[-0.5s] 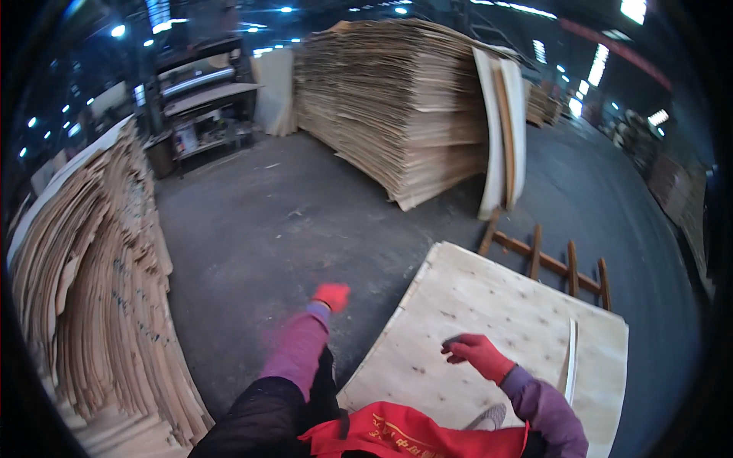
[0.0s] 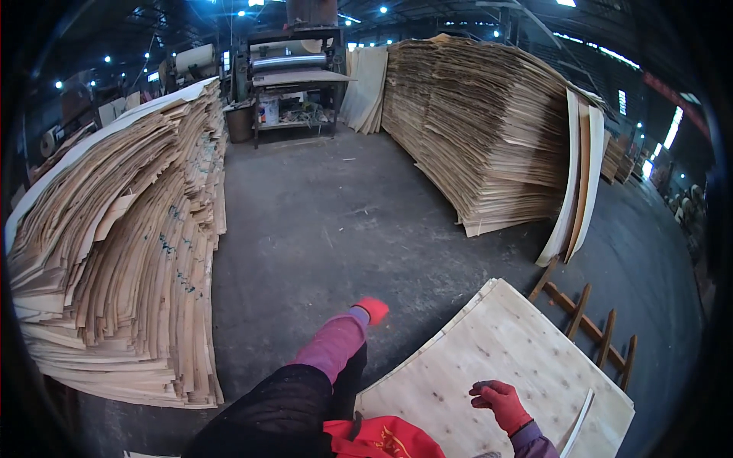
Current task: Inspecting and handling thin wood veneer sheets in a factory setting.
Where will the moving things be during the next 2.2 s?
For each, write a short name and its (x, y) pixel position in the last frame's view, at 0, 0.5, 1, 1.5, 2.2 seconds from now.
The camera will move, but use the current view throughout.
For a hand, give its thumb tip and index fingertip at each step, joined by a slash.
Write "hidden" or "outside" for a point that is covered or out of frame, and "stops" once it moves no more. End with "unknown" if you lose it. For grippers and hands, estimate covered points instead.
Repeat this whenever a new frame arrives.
left hand: (382, 321)/(379, 318) (382, 333)/(385, 329) (386, 330)/(384, 327) (382, 332)/(382, 330) (382, 337)/(385, 328)

